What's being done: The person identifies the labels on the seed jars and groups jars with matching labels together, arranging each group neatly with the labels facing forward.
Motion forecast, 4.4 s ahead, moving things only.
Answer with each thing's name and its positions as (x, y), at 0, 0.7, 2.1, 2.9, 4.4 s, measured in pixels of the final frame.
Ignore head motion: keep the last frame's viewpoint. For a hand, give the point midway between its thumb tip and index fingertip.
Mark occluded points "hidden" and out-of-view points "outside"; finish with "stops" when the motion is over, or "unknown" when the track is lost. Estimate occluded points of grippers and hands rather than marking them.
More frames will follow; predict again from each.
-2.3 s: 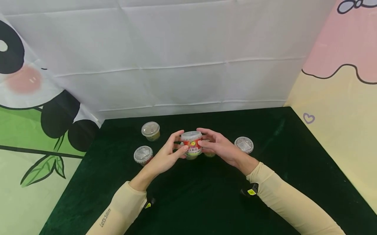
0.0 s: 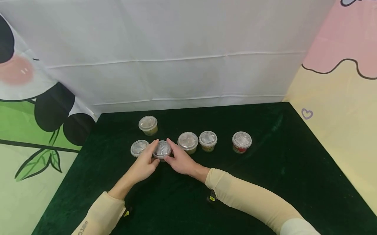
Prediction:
pale yellow-label seed jar: (188, 142) (188, 142) (188, 142) (187, 143) (183, 134)
left hand: (154, 149) (156, 149) (178, 139) (179, 142) (175, 130)
right hand: (161, 147) (161, 147) (193, 151) (192, 150) (191, 134)

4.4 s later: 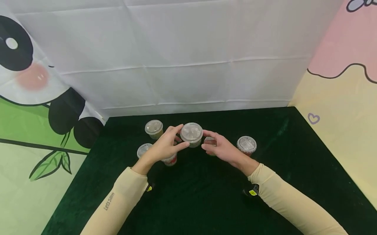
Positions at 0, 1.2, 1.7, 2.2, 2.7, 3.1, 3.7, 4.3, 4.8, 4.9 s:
pale yellow-label seed jar: (191, 134) (196, 131) (194, 129) (193, 128) (183, 120) (176, 117) (172, 122) (173, 126) (173, 129) (173, 129)
left hand: (181, 133) (182, 125) (181, 124) (179, 123) (170, 114) (165, 112) (164, 120) (164, 123) (166, 128) (166, 128)
right hand: (197, 137) (201, 129) (200, 129) (198, 128) (188, 119) (179, 116) (172, 122) (173, 125) (174, 129) (174, 129)

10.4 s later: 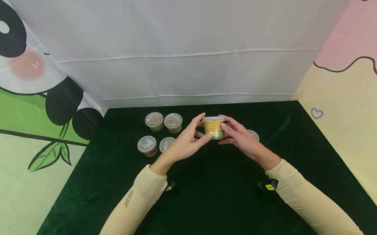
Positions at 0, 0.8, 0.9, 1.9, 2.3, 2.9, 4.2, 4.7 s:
orange-yellow-label seed jar: (214, 128) (210, 128) (209, 128) (206, 130) (205, 131) (200, 121) (194, 119) (195, 121)
left hand: (203, 124) (196, 123) (196, 123) (195, 125) (194, 125) (189, 116) (185, 115) (186, 118)
right hand: (215, 119) (213, 121) (213, 122) (209, 125) (207, 124) (202, 116) (195, 114) (194, 116)

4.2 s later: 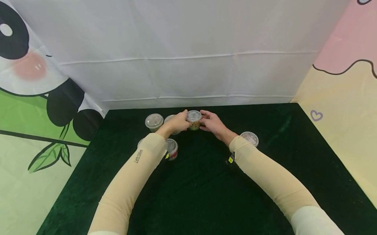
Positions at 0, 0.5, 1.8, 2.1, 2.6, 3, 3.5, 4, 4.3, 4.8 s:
left hand: (185, 116) (186, 119) (186, 120) (186, 122) (196, 119) (220, 133) (239, 140) (237, 141) (238, 141) (236, 137)
right hand: (195, 115) (193, 117) (193, 117) (193, 117) (208, 114) (239, 124) (251, 136) (249, 141) (248, 141) (245, 138)

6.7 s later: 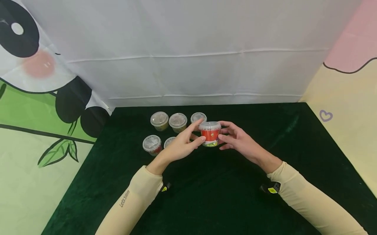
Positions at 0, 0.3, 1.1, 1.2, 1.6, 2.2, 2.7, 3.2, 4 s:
red-label seed jar: (210, 134) (209, 134) (210, 132) (210, 132) (208, 132) (208, 133) (205, 134) (202, 136) (199, 139)
left hand: (199, 128) (198, 128) (199, 127) (199, 127) (198, 126) (197, 126) (195, 128) (191, 130) (190, 136)
right hand: (213, 128) (212, 128) (211, 128) (210, 127) (210, 127) (210, 129) (207, 130) (204, 131) (198, 135)

